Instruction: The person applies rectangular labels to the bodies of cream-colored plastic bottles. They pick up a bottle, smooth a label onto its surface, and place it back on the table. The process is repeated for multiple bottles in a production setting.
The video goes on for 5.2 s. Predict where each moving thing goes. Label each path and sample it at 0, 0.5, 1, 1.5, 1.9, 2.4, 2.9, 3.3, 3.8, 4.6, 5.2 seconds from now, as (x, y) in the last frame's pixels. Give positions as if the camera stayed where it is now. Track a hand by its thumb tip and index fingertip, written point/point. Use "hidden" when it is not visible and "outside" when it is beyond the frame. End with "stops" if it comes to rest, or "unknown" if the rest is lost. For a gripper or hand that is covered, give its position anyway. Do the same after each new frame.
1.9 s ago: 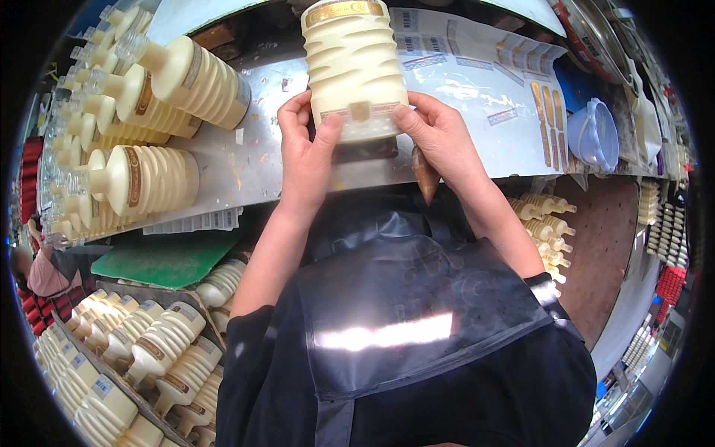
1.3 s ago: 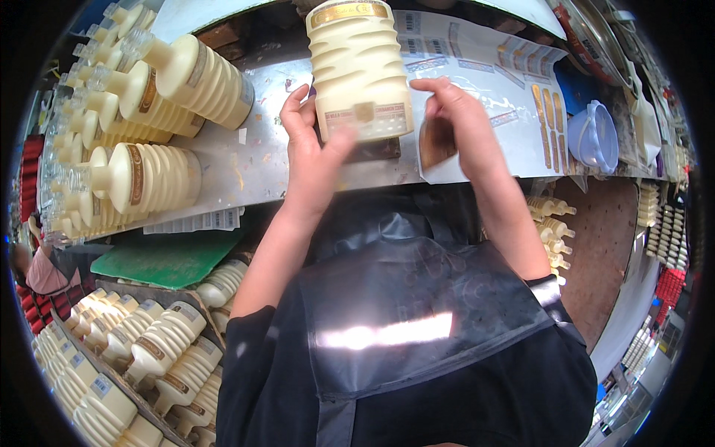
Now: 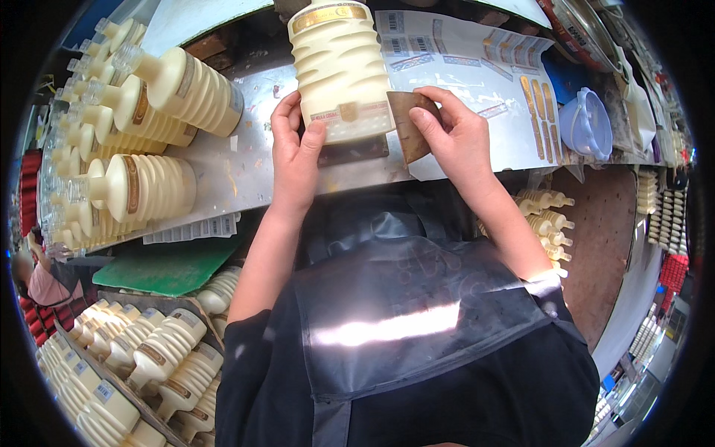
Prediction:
brown flat scraper: (411, 125) (411, 160) (409, 166) (378, 112) (341, 141) (366, 117) (378, 125) (387, 132) (385, 140) (408, 132) (407, 131)
left hand: (325, 122)/(295, 92) (340, 131)/(297, 93) (303, 110)/(298, 88) (311, 115)/(299, 90) (348, 144)/(303, 99) (361, 135)/(318, 94) (362, 137)/(318, 93) (360, 141)/(318, 96) (351, 146)/(309, 100) (308, 111)/(300, 87) (306, 118)/(298, 90)
right hand: (417, 111)/(418, 92) (374, 109)/(384, 88) (374, 114)/(387, 92) (389, 104)/(385, 83) (379, 143)/(363, 137) (394, 140)/(376, 124) (381, 151)/(362, 137) (390, 122)/(395, 99) (393, 126)/(395, 103) (411, 119)/(411, 105) (409, 120)/(410, 101)

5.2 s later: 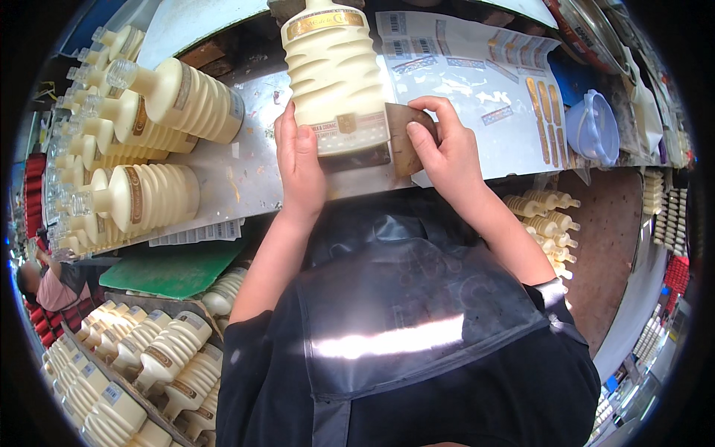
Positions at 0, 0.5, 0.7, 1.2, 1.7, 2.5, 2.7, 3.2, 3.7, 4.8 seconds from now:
brown flat scraper: (408, 139) (402, 140) (404, 140) (406, 135) (405, 136) (403, 138) (408, 142) (422, 131) (446, 163) (487, 222)
long narrow label strip: (413, 65) (413, 65) (413, 65) (413, 65) (413, 65) (413, 65) (413, 65) (413, 65) (413, 65) (467, 155)
left hand: (305, 126)/(298, 97) (306, 131)/(295, 97) (296, 130)/(296, 97) (340, 144)/(303, 96) (364, 141)/(310, 95) (358, 153)/(305, 104) (349, 147)/(304, 105) (355, 141)/(305, 85) (350, 149)/(301, 86) (330, 125)/(275, 77)
right hand: (411, 127)/(412, 107) (408, 129)/(409, 106) (411, 130)/(411, 107) (409, 125)/(412, 102) (391, 163)/(375, 155) (405, 122)/(411, 109) (409, 125)/(408, 118) (420, 93)/(397, 87) (436, 118)/(437, 98) (483, 171)/(479, 190)

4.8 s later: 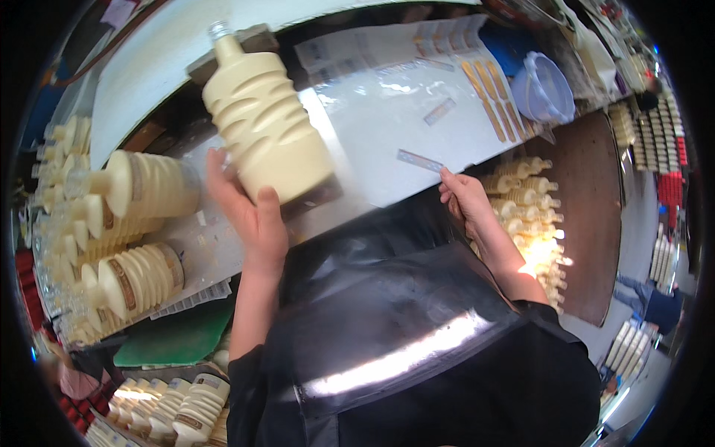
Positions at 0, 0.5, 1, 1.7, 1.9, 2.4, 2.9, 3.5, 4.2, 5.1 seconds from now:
cream ribbed bottle: (264, 125) (272, 126) stops
brown flat scraper: (458, 218) (417, 172) (321, 104) (322, 108) (335, 87) (325, 112) (327, 113) (325, 112) (330, 103) (330, 144)
long narrow label strip: (420, 161) (371, 136) (252, 79) (250, 83) (255, 83) (251, 86) (253, 87) (254, 87) (254, 89) (246, 87)
left hand: (273, 182)/(213, 147) (259, 145)/(226, 121) (225, 88)/(222, 86) (221, 91)/(223, 90) (218, 94)/(221, 90) (222, 98)/(226, 89) (223, 96)/(227, 88) (224, 95)/(223, 86) (217, 99)/(226, 88) (269, 121)/(212, 91)
right hand: (442, 170)/(443, 189) (387, 132)/(390, 140) (277, 62)/(282, 67) (281, 66)/(285, 68) (291, 55)/(290, 55) (271, 64)/(274, 63) (272, 70)/(277, 64) (274, 55)/(274, 64) (285, 56)/(276, 64) (313, 95)/(275, 70)

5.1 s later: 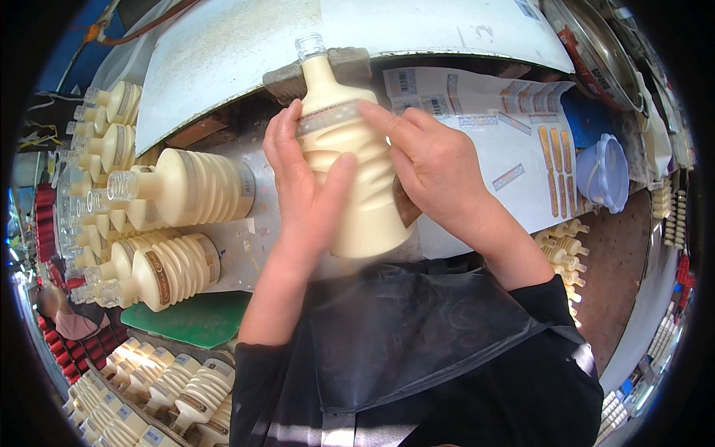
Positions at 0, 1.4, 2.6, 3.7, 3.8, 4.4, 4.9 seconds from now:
brown flat scraper: (407, 203) (435, 181) (413, 163) (413, 160) (404, 164) stops
left hand: (348, 159)/(290, 106) (339, 157)/(315, 119) (297, 110)/(308, 104) (306, 117)/(297, 93) (322, 112)/(307, 95) unknown
right hand: (399, 142)/(366, 106) (407, 124)/(387, 105) (367, 102)/(366, 94) (370, 91)/(356, 88) (363, 93)/(354, 88) (365, 96)/(354, 91) (359, 104)/(354, 94)

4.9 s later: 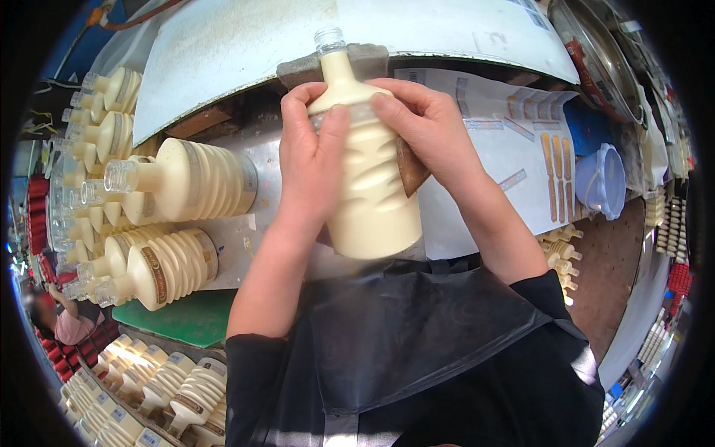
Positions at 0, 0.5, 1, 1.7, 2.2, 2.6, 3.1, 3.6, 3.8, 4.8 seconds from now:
brown flat scraper: (411, 169) (385, 122) (358, 139) (334, 138) (418, 171) (412, 175) (409, 176) (413, 106) (364, 116) (420, 110)
long narrow label strip: (356, 113) (337, 114) (359, 109) (362, 108) (362, 109) (355, 113) (354, 113) (354, 112) (334, 117) (359, 112)
left hand: (338, 107)/(320, 90) (291, 104)/(324, 88) (267, 106)/(328, 84) (259, 110)/(335, 84) (321, 96)/(336, 88) (310, 95)/(324, 82) (306, 101)/(329, 91) (310, 104)/(329, 91) (310, 104)/(325, 90) (320, 98)/(328, 87)
right hand: (374, 102)/(366, 92) (392, 110)/(389, 81) (388, 153)/(372, 146) (363, 178)/(339, 159) (371, 110)/(387, 89) (367, 111)/(384, 92) (363, 113)/(385, 91) (423, 64)/(404, 69) (373, 112)/(378, 83) (427, 91)/(430, 79)

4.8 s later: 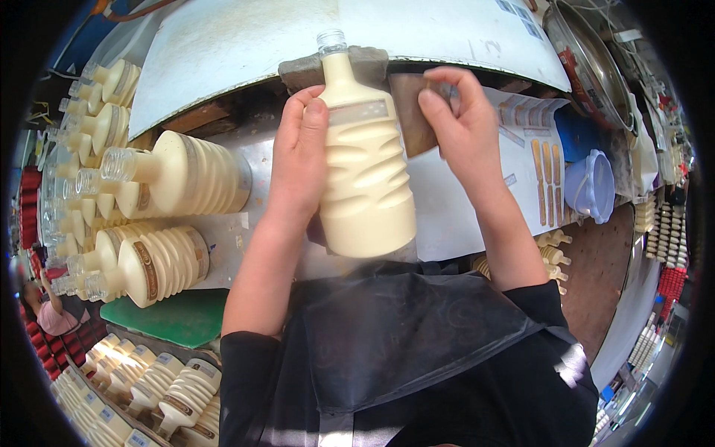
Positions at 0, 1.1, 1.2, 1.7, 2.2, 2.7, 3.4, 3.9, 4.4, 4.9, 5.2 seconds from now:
cream ribbed bottle: (362, 170) (357, 173) (359, 179) (353, 164) (342, 163) (345, 161) (354, 165) (349, 161) (348, 161) (351, 161) (353, 160)
brown flat scraper: (416, 113) (302, 51) (319, 53) (395, 68) (459, 122) (522, 144) (532, 140) (500, 152) (452, 233) hidden hidden
long narrow label strip: (356, 113) hidden hidden (335, 109) (321, 108) (325, 109) (341, 108) (336, 104) (335, 102) (340, 98) (342, 98)
small barcode label: hidden hidden hidden hidden hidden hidden hidden hidden (436, 158) (441, 219) (447, 242)
left hand: (320, 97)/(327, 88) (263, 101)/(322, 81) (277, 109)/(317, 86) (353, 172)/(295, 115) (331, 174)/(279, 121) (337, 185)/(283, 131) (360, 217)/(294, 157) (369, 243)/(305, 165) (371, 244)/(303, 164) (376, 240)/(297, 162) (341, 220)/(306, 176)
right hand: (423, 95)/(426, 84) (308, 69)/(318, 49) (290, 83)/(299, 61) (402, 66)/(415, 47) (471, 110)/(460, 97) (529, 109)/(535, 96) (530, 109)/(532, 106) (494, 113)/(496, 104) (446, 188)/(436, 166) (443, 255)/(447, 225) (455, 253)/(454, 243)

